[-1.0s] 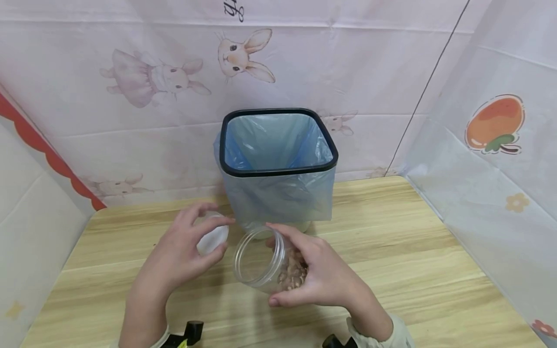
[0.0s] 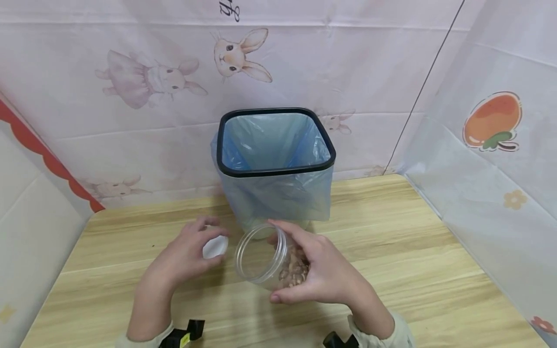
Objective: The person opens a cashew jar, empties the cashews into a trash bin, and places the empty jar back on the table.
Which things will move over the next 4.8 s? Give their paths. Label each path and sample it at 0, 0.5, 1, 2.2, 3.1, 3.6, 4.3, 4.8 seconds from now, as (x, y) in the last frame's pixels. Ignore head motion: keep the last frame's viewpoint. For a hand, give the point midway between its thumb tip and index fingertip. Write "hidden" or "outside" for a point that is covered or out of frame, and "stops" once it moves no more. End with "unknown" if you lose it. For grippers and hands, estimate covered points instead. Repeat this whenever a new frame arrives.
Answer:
round white jar lid: (214, 246) (214, 248) (214, 251) (214, 256) (208, 262) stops
left hand: (225, 247) (224, 250) (224, 254) (221, 264) (219, 240) (216, 189) (248, 176) (241, 178)

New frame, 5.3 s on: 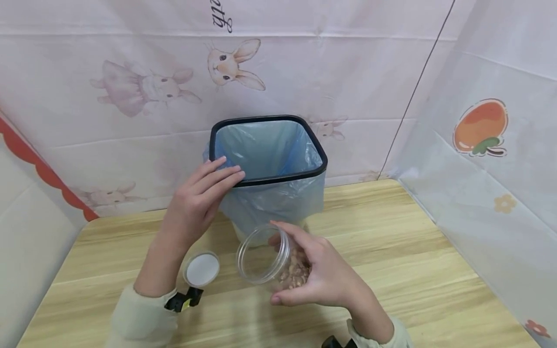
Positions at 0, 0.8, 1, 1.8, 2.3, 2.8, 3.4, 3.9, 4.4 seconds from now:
clear plastic jar: (273, 259) (277, 252) (276, 252) (309, 222) (322, 169) (309, 141) (304, 134) stops
cashews: (295, 269) (298, 264) (297, 264) (326, 236) (340, 185) (331, 154) (324, 147) (323, 142) (320, 140)
right hand: (266, 260) (270, 254) (270, 254) (300, 224) (313, 175) (300, 147) (294, 138) (294, 136) (291, 132)

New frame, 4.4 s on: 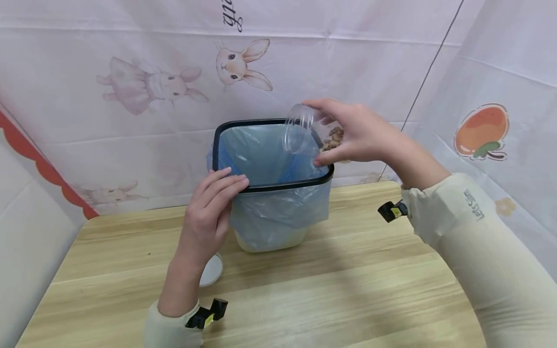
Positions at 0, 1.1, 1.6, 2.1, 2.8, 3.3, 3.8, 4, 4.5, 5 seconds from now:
clear plastic jar: (314, 134) (309, 139) (306, 140) (305, 143) (301, 145) (296, 146) (291, 148) (290, 149) (289, 150) (287, 153)
cashews: (332, 142) (315, 149) (311, 149) (305, 153) (302, 155) (301, 156) (295, 158) (292, 159) (297, 163) (296, 166)
right hand: (303, 134) (297, 139) (293, 141) (290, 143) (289, 145) (287, 149) (286, 150) (286, 151) stops

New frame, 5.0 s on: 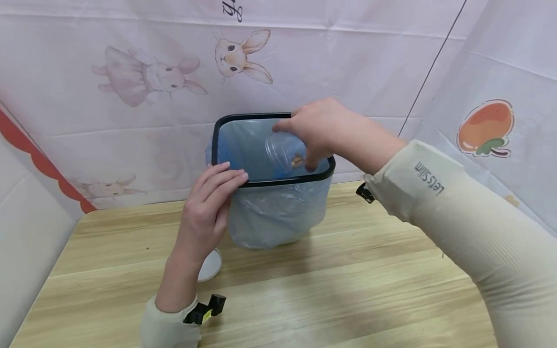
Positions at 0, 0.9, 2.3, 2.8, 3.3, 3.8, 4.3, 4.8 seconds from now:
clear plastic jar: (287, 149) (289, 149) (282, 149) (287, 147) (308, 141) (325, 135) (355, 168) (336, 219)
right hand: (286, 150) (288, 147) (279, 137) (289, 141) (302, 138) (316, 138) (345, 169) (327, 215)

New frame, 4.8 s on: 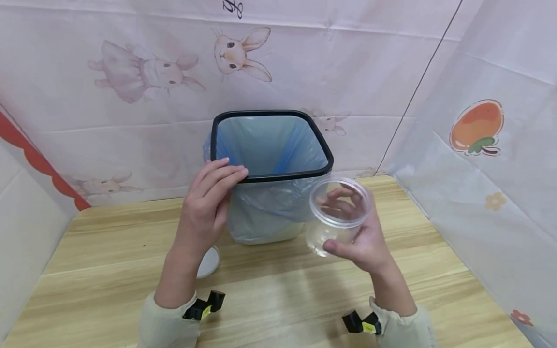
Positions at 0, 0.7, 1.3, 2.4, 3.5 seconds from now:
clear plastic jar: (336, 217) (298, 244) (283, 259) (308, 254) (327, 250)
right hand: (327, 213) (293, 243) (280, 257) (305, 250) (323, 246)

